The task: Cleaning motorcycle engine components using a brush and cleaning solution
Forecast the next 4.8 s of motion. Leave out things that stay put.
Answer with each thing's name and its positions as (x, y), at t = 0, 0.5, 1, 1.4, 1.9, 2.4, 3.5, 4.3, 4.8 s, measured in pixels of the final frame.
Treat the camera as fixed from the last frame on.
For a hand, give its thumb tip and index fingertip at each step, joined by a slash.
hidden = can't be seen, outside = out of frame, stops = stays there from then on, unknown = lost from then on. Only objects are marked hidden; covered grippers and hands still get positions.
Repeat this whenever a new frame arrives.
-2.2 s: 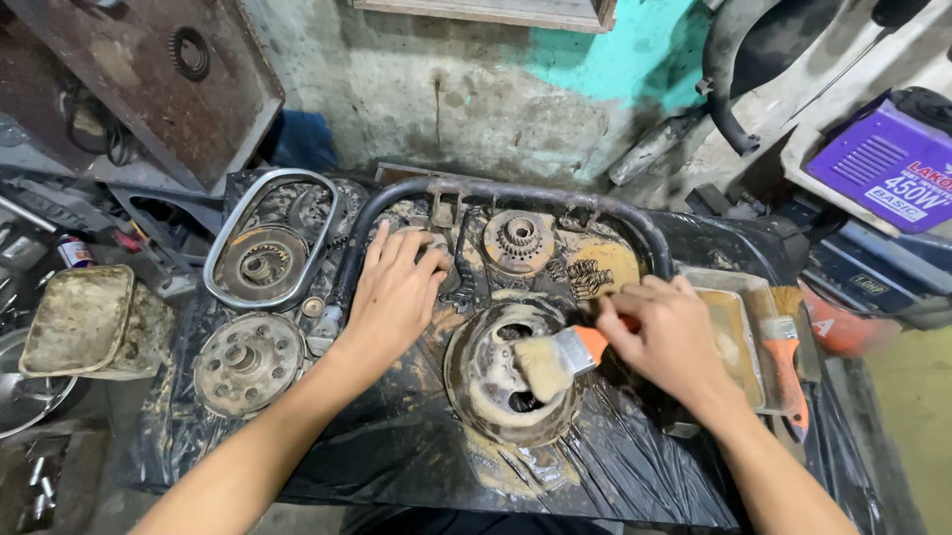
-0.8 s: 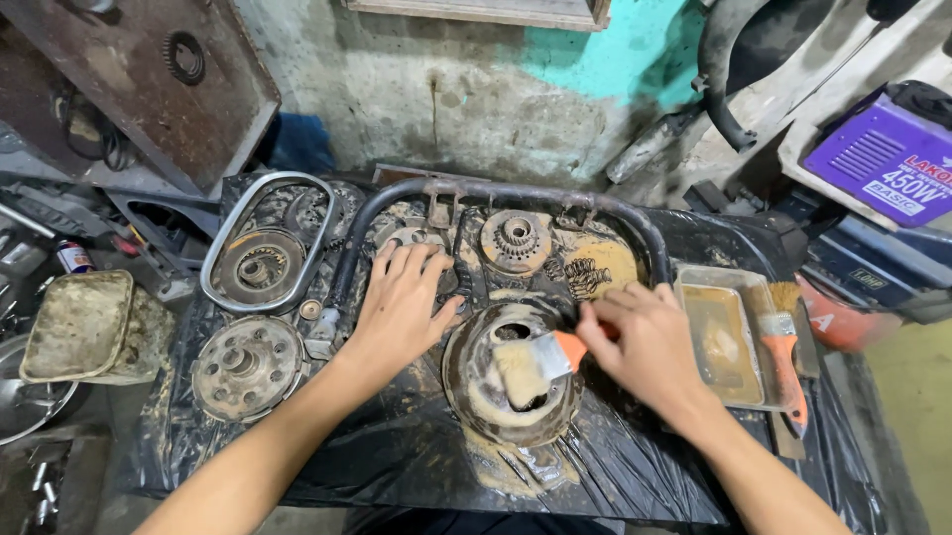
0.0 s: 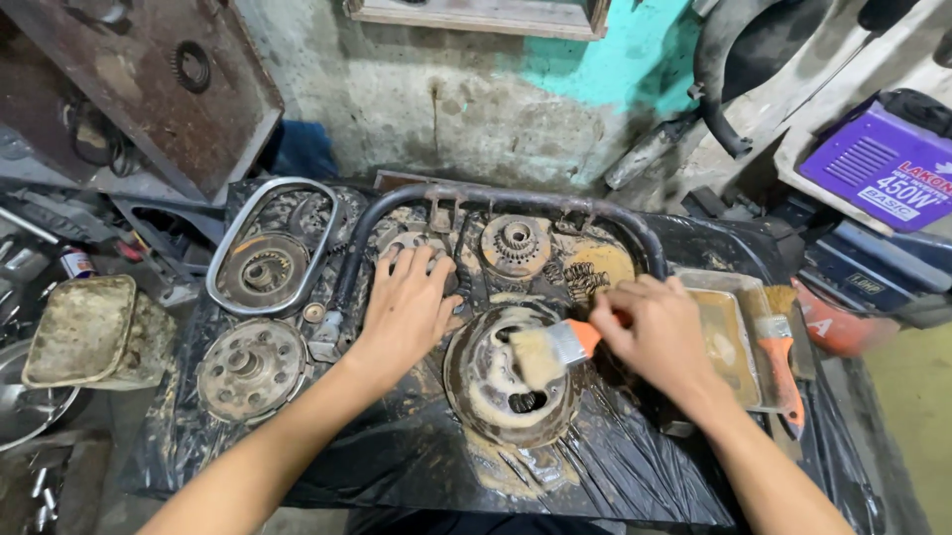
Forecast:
orange-handled paintbrush with pale soapy bristles: (576, 340) (569, 349) (568, 345) (549, 357) (539, 361) (573, 330) (589, 315) (584, 335) (592, 322)
right hand: (597, 300)/(604, 323) (588, 311)/(597, 330) (593, 309)/(599, 330) (575, 319)/(583, 339) (567, 324)/(573, 345) (602, 303)/(608, 320) (615, 290)/(630, 316) (607, 295)/(618, 322) (615, 288)/(624, 311)

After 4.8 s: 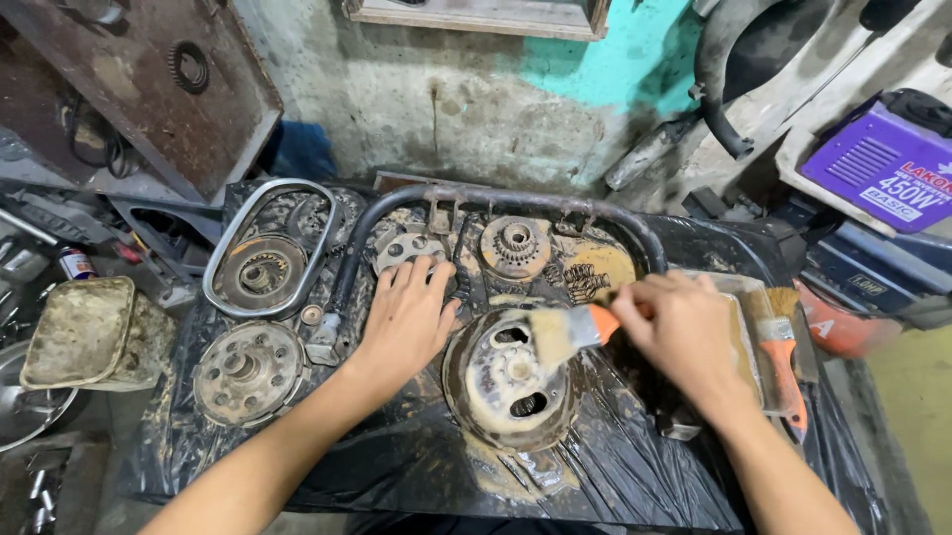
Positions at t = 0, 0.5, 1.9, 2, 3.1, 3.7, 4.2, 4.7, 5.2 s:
orange-handled paintbrush with pale soapy bristles: (593, 324) (549, 357) (537, 371) (540, 368) (604, 321) (611, 323) (608, 327) (604, 328) (543, 373)
right hand: (617, 291)/(627, 314) (572, 321)/(583, 339) (563, 330)/(585, 359) (569, 328)/(583, 350) (624, 291)/(639, 313) (633, 288)/(650, 320) (630, 292)/(647, 324) (626, 291)/(640, 322) (564, 334)/(576, 356)

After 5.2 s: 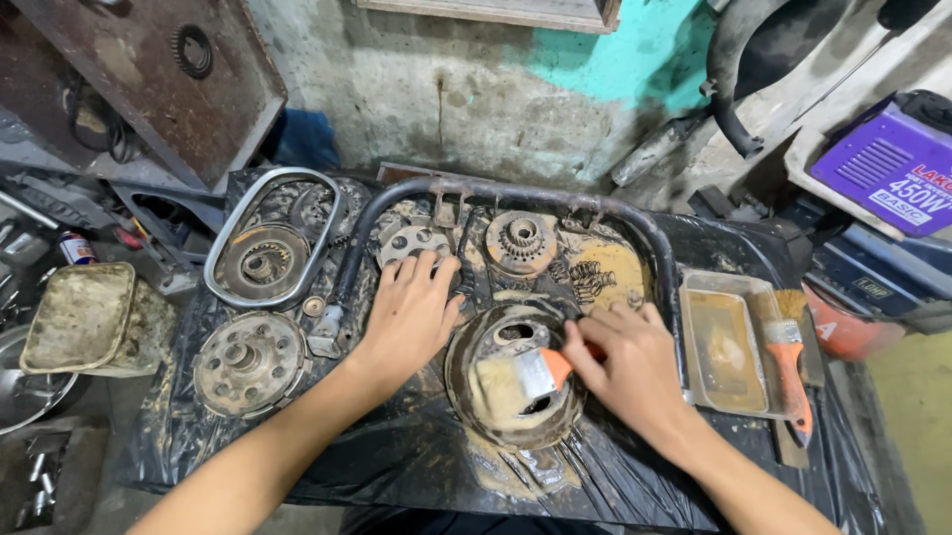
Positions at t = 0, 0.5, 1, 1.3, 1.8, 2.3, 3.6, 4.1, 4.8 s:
orange-handled paintbrush with pale soapy bristles: (546, 370) (634, 302) (547, 369) (606, 318) (553, 377) (551, 392) (520, 386) (515, 412) (535, 327)
right hand: (568, 331)/(579, 354) (665, 269)/(672, 297) (567, 327)/(584, 349) (633, 284)/(647, 313) (572, 330)/(590, 353) (572, 343)/(593, 365) (542, 386)/(555, 367) (551, 408)/(542, 395) (578, 340)/(570, 335)

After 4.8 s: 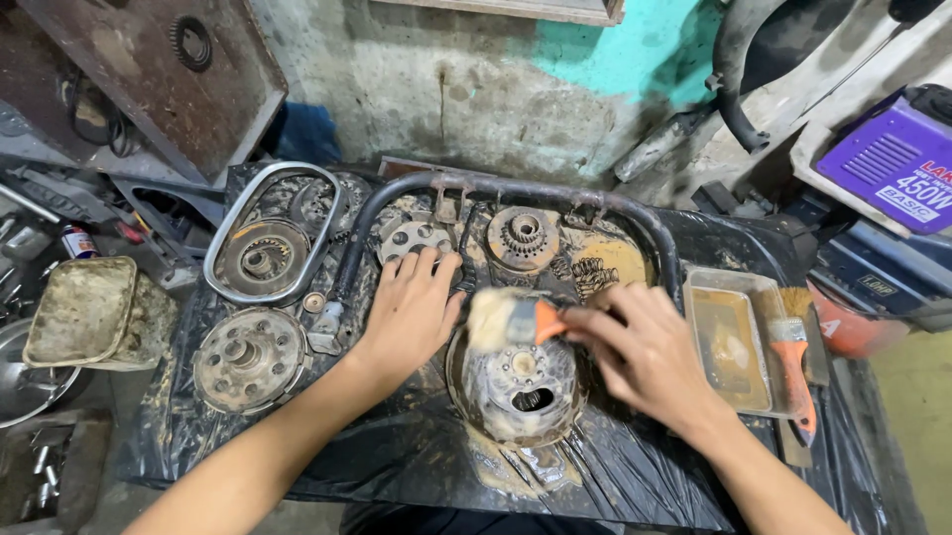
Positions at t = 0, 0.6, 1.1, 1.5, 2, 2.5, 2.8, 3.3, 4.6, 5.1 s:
orange-handled paintbrush with pale soapy bristles: (535, 321) (567, 301) (527, 345) (570, 321) (571, 312) (554, 312) (567, 303) (556, 314) (559, 307) (564, 304)
right hand: (578, 335)/(570, 329) (602, 314)/(604, 304) (575, 349)/(559, 347) (611, 319)/(602, 313) (619, 312)/(612, 306) (591, 309)/(581, 304) (602, 302)/(592, 296) (592, 315)/(589, 309) (593, 309)/(589, 299) (596, 306)/(596, 294)

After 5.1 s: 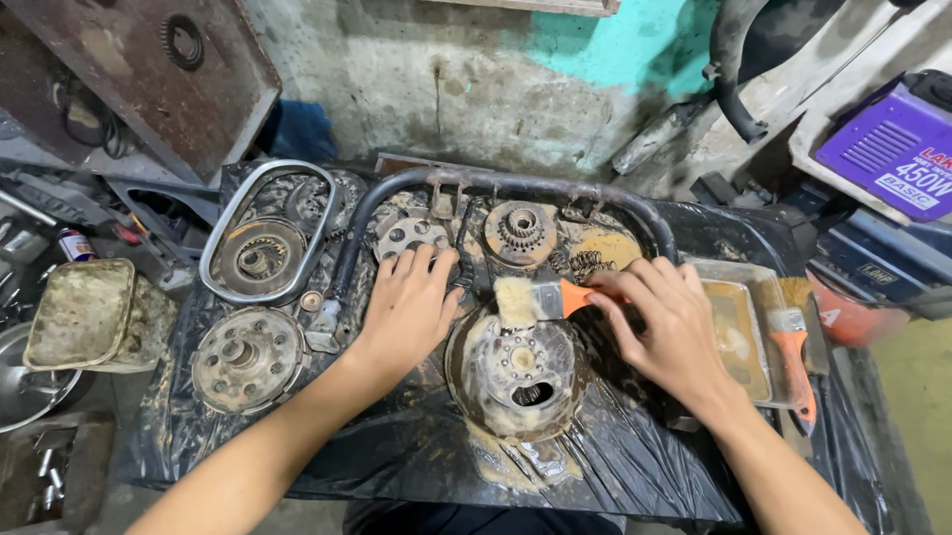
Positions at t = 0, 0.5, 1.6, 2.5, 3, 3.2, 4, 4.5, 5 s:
orange-handled paintbrush with pale soapy bristles: (561, 299) (554, 302) (559, 299) (566, 287) (524, 316) (513, 340) (553, 383) (615, 309) (580, 300)
right hand: (593, 299)/(592, 287) (587, 306)/(587, 298) (589, 303)/(588, 294) (603, 305)/(595, 293) (560, 330)/(553, 320) (551, 347)/(544, 336) (571, 341)/(603, 356) (645, 265)/(668, 291) (617, 279)/(632, 295)

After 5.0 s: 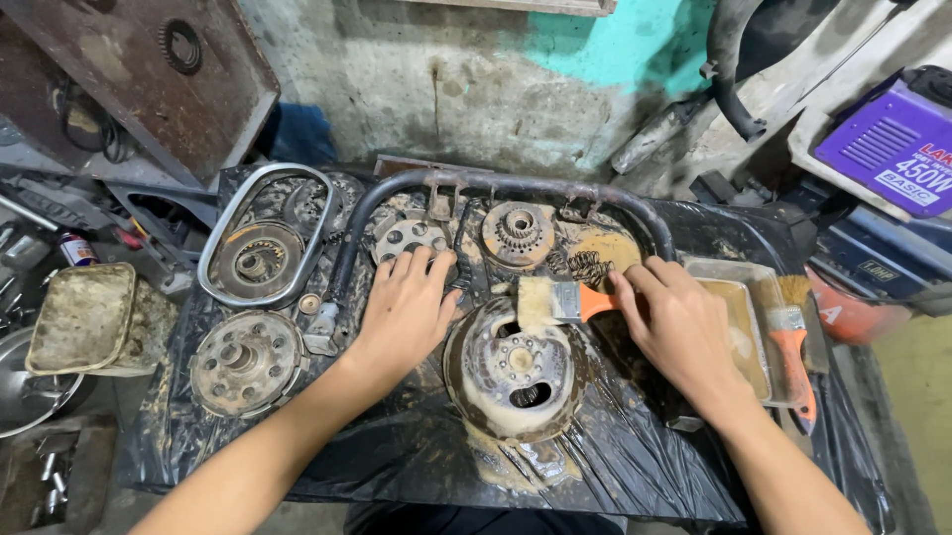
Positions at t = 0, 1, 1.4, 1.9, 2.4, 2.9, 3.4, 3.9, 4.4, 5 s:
orange-handled paintbrush with pale soapy bristles: (579, 302) (545, 364) (604, 339) (566, 317) (542, 352) (591, 354) (545, 325) (554, 380) (581, 308) (544, 377)
right hand: (615, 280)/(630, 296) (571, 332)/(606, 354) (624, 290)/(658, 318) (603, 292)/(615, 311) (575, 319)/(592, 341) (617, 306)/(632, 319) (581, 312)/(596, 329) (577, 346)/(606, 360) (619, 285)/(632, 304) (569, 351)/(600, 365)

